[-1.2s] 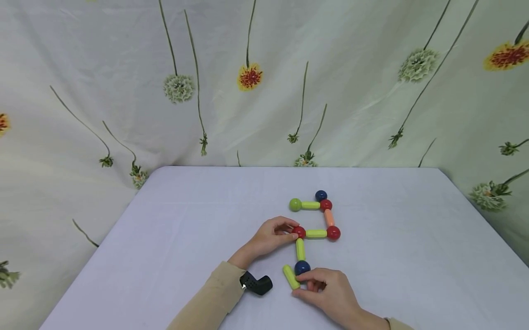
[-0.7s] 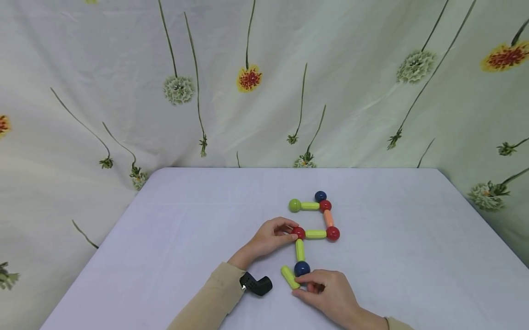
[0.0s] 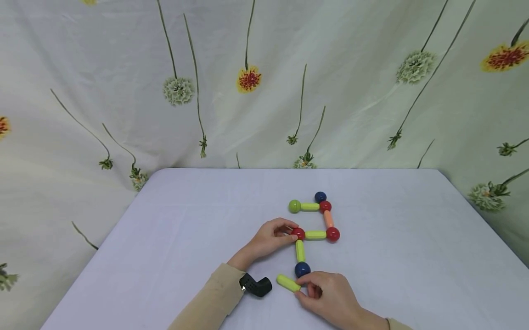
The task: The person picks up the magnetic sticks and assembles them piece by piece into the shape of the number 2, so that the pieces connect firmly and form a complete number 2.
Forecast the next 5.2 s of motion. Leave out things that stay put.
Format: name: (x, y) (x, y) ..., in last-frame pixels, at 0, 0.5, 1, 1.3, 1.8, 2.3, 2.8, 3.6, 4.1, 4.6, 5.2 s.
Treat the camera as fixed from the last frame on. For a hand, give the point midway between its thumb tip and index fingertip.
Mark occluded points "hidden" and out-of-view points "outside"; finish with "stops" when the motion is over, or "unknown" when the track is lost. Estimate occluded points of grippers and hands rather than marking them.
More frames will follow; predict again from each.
lime green magnetic stick: (288, 283) (288, 286) (290, 284) (296, 274) (307, 263) (317, 268) (325, 264) (323, 266) (322, 268) stops
left hand: (288, 231) (287, 231) (287, 231) (286, 231) (287, 231) (287, 231) (287, 231) (287, 231) (288, 231) (283, 227) (288, 248)
right hand: (284, 289) (285, 290) (288, 286) (294, 276) (304, 265) (314, 267) (322, 265) (321, 265) (320, 267) (320, 268) (320, 258)

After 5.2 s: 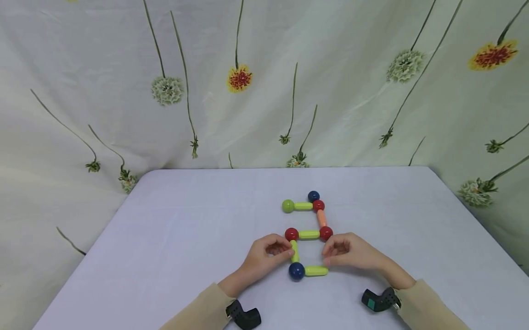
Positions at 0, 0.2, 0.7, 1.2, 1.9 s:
left hand: (282, 249) (283, 257) (285, 268) (286, 268) unknown
right hand: (313, 258) (314, 243) (311, 205) (303, 191) unknown

